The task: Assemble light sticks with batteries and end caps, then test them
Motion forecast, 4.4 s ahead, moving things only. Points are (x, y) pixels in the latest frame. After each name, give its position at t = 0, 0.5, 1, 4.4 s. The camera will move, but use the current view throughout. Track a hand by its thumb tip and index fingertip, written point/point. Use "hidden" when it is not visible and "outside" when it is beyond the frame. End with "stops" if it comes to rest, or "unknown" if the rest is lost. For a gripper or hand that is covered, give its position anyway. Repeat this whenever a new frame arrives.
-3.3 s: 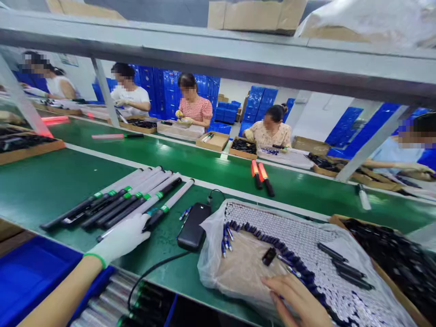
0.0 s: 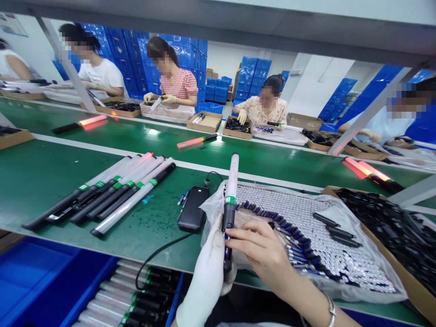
light stick with black handle: (230, 202) (230, 201) (230, 200) (322, 200)
left hand: (224, 226)/(225, 218) (228, 241)/(221, 211) (220, 239)/(227, 232) (314, 218)/(311, 219)
right hand: (239, 244)/(224, 244) (244, 236)/(236, 230) (249, 237)/(245, 237) outside/(420, 232)

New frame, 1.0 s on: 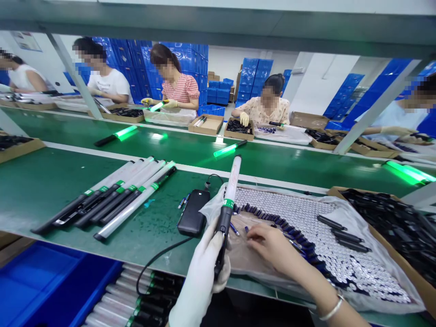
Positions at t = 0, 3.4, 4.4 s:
light stick with black handle: (228, 204) (326, 203) (316, 217)
black plastic battery cover: hidden (435, 236) (310, 275)
left hand: (217, 245)/(225, 237) (317, 223)/(315, 223) (284, 254)/(284, 229)
right hand: (250, 241)/(246, 241) outside/(435, 239) (333, 284)/(306, 282)

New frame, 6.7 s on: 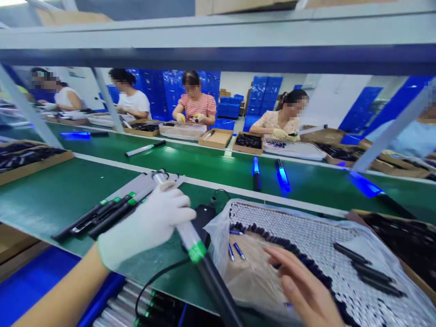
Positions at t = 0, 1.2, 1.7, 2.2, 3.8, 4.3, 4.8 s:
light stick with black handle: (196, 251) (227, 215) (233, 213) (242, 214) hidden (327, 237) (313, 232)
small blue battery: hidden (247, 253) (243, 270) (243, 280) hidden hidden hidden
small blue battery: hidden hidden hidden hidden (353, 276) (328, 289) (302, 279)
left hand: (176, 212)/(187, 219) (229, 249)/(217, 225) (217, 242)/(222, 222) (239, 248)/(227, 226) unknown
right hand: (279, 278)/(266, 254) (256, 262)/(244, 248) (254, 286)/(245, 274) (241, 280)/(244, 282) (358, 284)/(346, 267) (340, 287)/(329, 270) (309, 273)/(307, 269)

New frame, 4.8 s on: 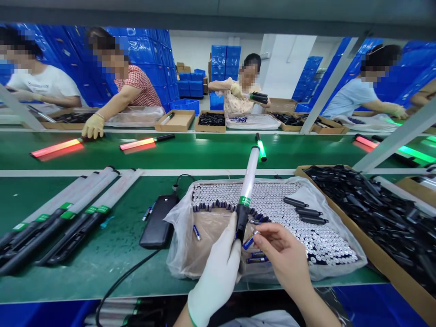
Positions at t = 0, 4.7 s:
light stick with black handle: (244, 202) (268, 197)
left hand: (238, 242)/(235, 218) (265, 216)/(253, 209)
right hand: (254, 235)/(254, 232) (353, 207)/(341, 190)

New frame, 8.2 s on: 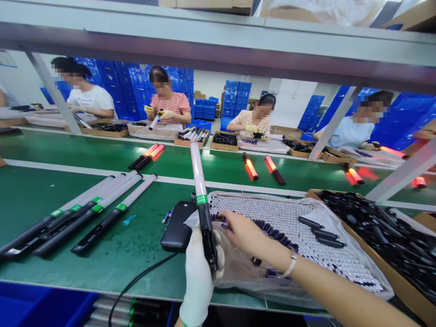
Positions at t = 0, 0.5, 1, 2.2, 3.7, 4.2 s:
light stick with black handle: (202, 201) (211, 202) (212, 203) (217, 201) hidden (227, 205)
small blue battery: (221, 221) (226, 244) (226, 241) hidden hidden hidden
left hand: (200, 225)/(218, 236) (202, 227)/(213, 217) (203, 228)/(213, 218) (216, 227)/(214, 215) unknown
right hand: (228, 231)/(217, 220) (225, 246)/(227, 227) (230, 251)/(226, 247) (226, 256)/(216, 246) (233, 232)/(229, 231) (245, 232)/(239, 231)

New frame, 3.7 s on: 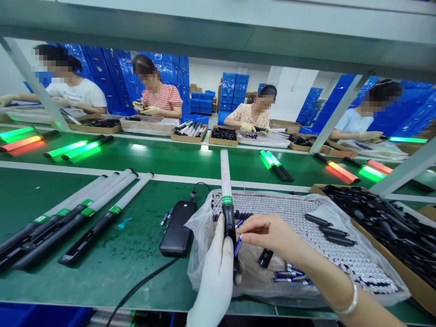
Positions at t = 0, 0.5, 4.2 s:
right hand: (241, 237)/(235, 235) (250, 232)/(243, 231) (432, 235)/(427, 231)

